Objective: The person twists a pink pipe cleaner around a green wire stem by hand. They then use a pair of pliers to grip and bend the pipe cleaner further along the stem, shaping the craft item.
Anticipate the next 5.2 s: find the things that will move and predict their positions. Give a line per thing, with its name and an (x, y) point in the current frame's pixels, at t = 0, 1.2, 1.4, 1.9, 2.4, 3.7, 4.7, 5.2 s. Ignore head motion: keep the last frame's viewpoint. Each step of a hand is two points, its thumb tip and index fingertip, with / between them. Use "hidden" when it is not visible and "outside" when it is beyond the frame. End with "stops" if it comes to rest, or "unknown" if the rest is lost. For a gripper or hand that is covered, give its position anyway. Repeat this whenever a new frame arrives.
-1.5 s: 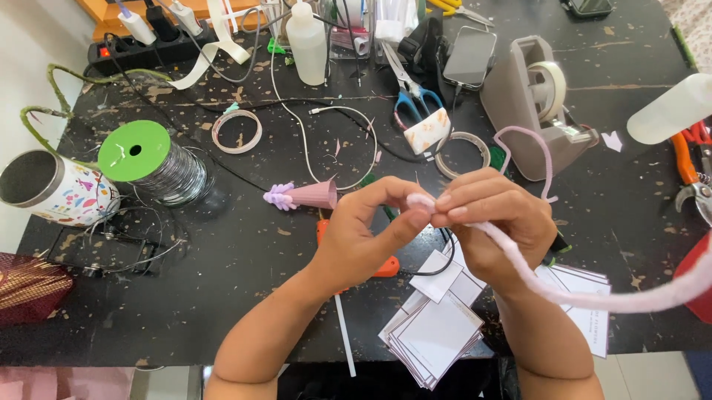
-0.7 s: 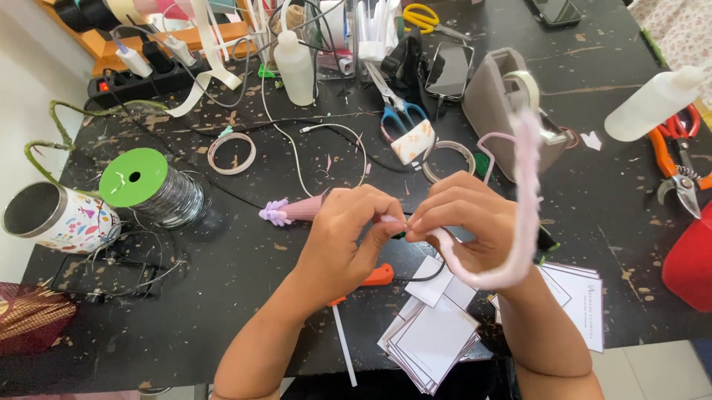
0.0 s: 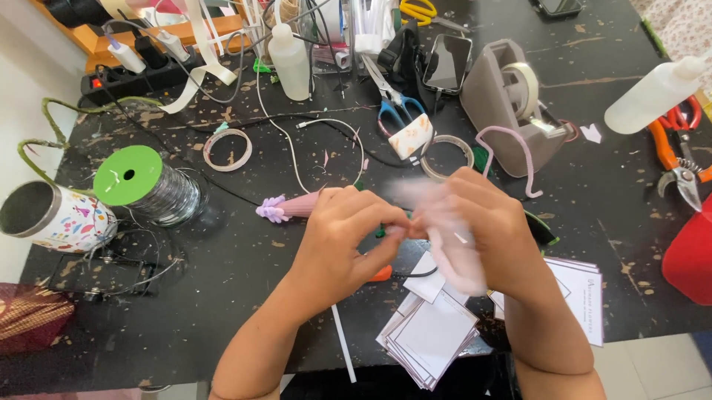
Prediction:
long pink pipe cleaner: (458, 258) (423, 225) (409, 241) (396, 227) (409, 294) (390, 178) (355, 235) (344, 238)
left hand: (402, 228)/(407, 228) (395, 250)/(397, 252) (396, 252)/(398, 252) (387, 230)/(387, 229) (370, 203)/(373, 204) (373, 202)/(378, 198) (382, 205)/(377, 200) (389, 203)/(394, 213)
right hand: (425, 214)/(414, 233) (418, 232)/(418, 249) (411, 246)/(422, 243) (405, 226)/(403, 225) (400, 228)/(383, 210) (387, 205)/(387, 208) (387, 203)/(386, 214) (391, 208)/(384, 213)

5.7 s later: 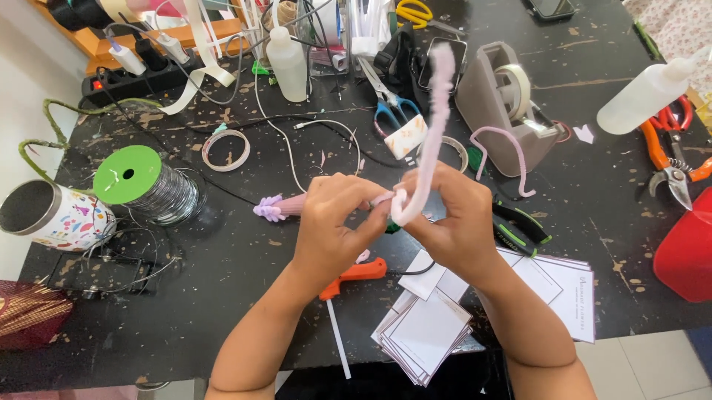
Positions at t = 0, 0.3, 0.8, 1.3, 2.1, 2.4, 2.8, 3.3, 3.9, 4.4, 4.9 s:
long pink pipe cleaner: (426, 167) (376, 123) (384, 231) (262, 173) (259, 158) (276, 253) (255, 167) (326, 276) (324, 267) (355, 287) (341, 267)
black and green pliers: (512, 221) (512, 221) (494, 212) (486, 208) (442, 192) (432, 197) (409, 217) (414, 223) (434, 228) (430, 228) (433, 206)
left hand: (395, 202)/(394, 202) (391, 203)/(377, 192) (373, 194)/(372, 184) (370, 208)/(371, 203) (350, 199)/(343, 184) (366, 192)/(360, 182) (368, 181)/(369, 176) (395, 195)/(384, 179) (399, 204)/(387, 182) (413, 210)/(399, 194) (391, 187)/(375, 169)
right hand: (394, 197)/(399, 189) (391, 194)/(399, 175) (429, 186)/(432, 167) (479, 233)/(504, 217) (445, 200)/(436, 180) (411, 238)/(404, 185) (397, 241)/(391, 214) (394, 249)/(391, 221) (410, 254)/(412, 228) (404, 258)/(406, 216) (448, 209)/(433, 219)

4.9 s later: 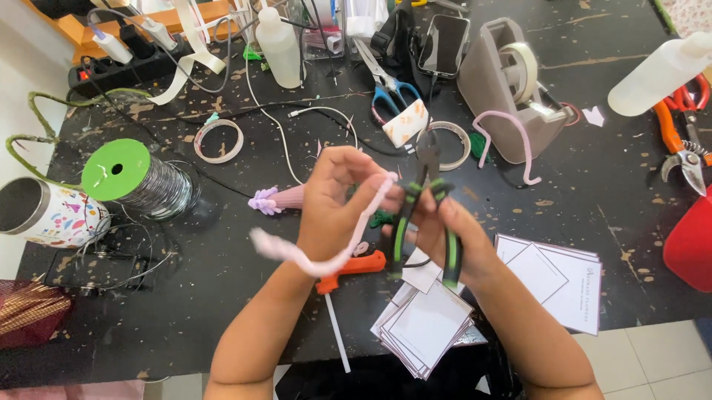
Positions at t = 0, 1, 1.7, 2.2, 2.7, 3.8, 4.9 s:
long pink pipe cleaner: (332, 267) (346, 280) (369, 304) (335, 280) (370, 288) (324, 215) (345, 240)
black and green pliers: (429, 200) (443, 222) (434, 230) (425, 227) (428, 211) stops
left hand: (383, 181)/(367, 162) (403, 202)/(391, 183) (414, 219)/(400, 198) (408, 213)/(395, 192) (408, 208)/(389, 191) (396, 196)/(380, 176) (412, 205)/(398, 189)
right hand: (445, 203)/(429, 213) (415, 289)/(401, 248) (392, 288)/(385, 223) (385, 261)/(390, 221) (416, 251)/(409, 218) (414, 251)/(405, 200) (401, 232)/(397, 193)

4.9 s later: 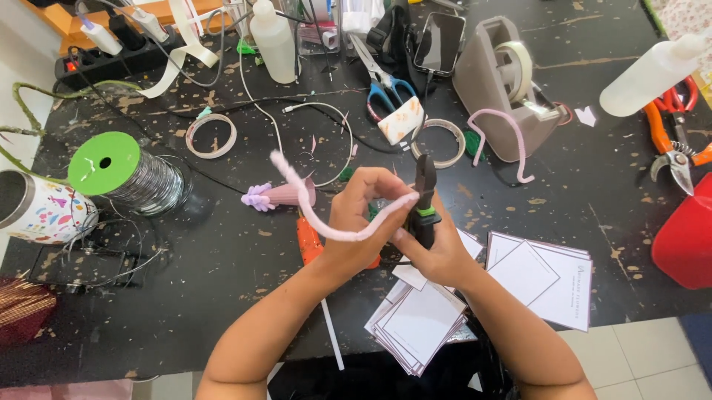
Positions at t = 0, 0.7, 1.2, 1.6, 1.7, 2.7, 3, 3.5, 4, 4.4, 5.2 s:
long pink pipe cleaner: (343, 236) (341, 223) (310, 214) (292, 170) (294, 170) (472, 191) (481, 202) (475, 187) (343, 148) (334, 177) (317, 164)
black and green pliers: (424, 207) (423, 200) (432, 184) (440, 193) (440, 194) (497, 217) (497, 217) (497, 217) (442, 196) (440, 180) (380, 215)
left hand: (410, 201)/(396, 185) (407, 196)/(393, 181) (385, 175)/(392, 162) (376, 189)/(389, 191) (381, 189)/(393, 191) (399, 201)/(397, 190) (410, 199)/(407, 193) (416, 195)/(418, 192) (304, 179)/(303, 175) (302, 201)/(291, 175) (310, 210)/(310, 201)
right hand: (398, 229)/(394, 189) (403, 219)/(392, 190) (414, 217)/(410, 173) (442, 215)/(459, 181) (442, 217)/(460, 182) (408, 193)/(411, 186) (417, 196)/(428, 177) (423, 192)/(440, 173) (437, 221)/(455, 189) (441, 198)/(462, 187) (392, 258)/(367, 231)

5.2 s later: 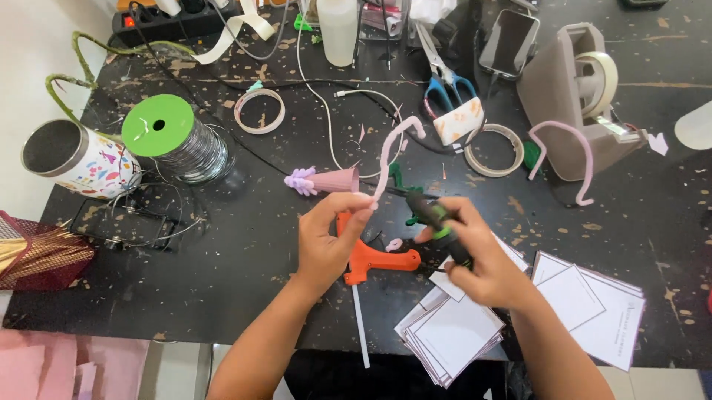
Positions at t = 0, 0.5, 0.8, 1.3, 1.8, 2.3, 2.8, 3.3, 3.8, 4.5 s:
long pink pipe cleaner: (385, 161) (384, 163) (403, 161) (388, 156) (374, 157) (377, 159) (416, 166) (417, 166) (385, 165) (385, 157)
black and green pliers: (436, 222) (421, 235) (420, 237) (417, 235) (416, 238) (416, 243) (418, 248) (418, 246) (416, 245) (422, 239)
left hand: (371, 208)/(372, 198) (370, 218)/(362, 201) (374, 220)/(369, 205) (372, 216)/(365, 202) (371, 217)/(363, 202) (371, 220)/(364, 205) (374, 228)/(369, 213) (385, 231)/(377, 218) (386, 225)/(378, 222) (382, 233)/(378, 227)
right hand: (445, 269)/(422, 237) (439, 280)/(405, 255) (439, 279)/(409, 260) (431, 268)/(432, 252) (426, 271)/(410, 214) (436, 277)/(406, 231) (438, 278)/(396, 245) (427, 273)/(406, 260) (423, 271)/(403, 256) (434, 247)/(426, 225)

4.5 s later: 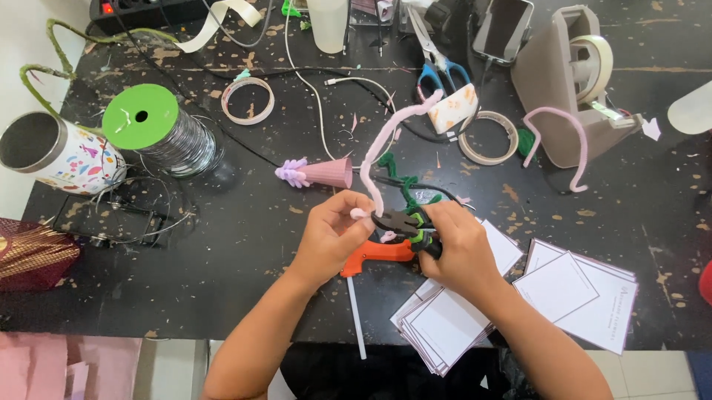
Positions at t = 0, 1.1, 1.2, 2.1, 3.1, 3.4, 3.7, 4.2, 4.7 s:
long pink pipe cleaner: (376, 147) (457, 114) stops
black and green pliers: (414, 229) (485, 205) stops
small pink pipe cleaner coil: hidden (388, 217) (395, 223) (396, 215) (403, 229) (401, 221) (398, 227) (404, 252) (407, 235)
left hand: (373, 223)/(369, 218) (397, 224)/(396, 216) (402, 231)/(400, 227) (396, 222)/(401, 224) (404, 238)/(394, 217) (405, 228)/(398, 221) (405, 230)/(405, 232) (412, 256)/(408, 258) (407, 242)/(406, 243)
right hand: (426, 236)/(418, 215) (410, 225)/(409, 205) (406, 230)/(403, 222) (403, 232)/(406, 235) (410, 234)/(411, 227) (418, 223)/(422, 223) (415, 231)/(418, 232) (418, 256)/(420, 255) (413, 240)/(413, 236)

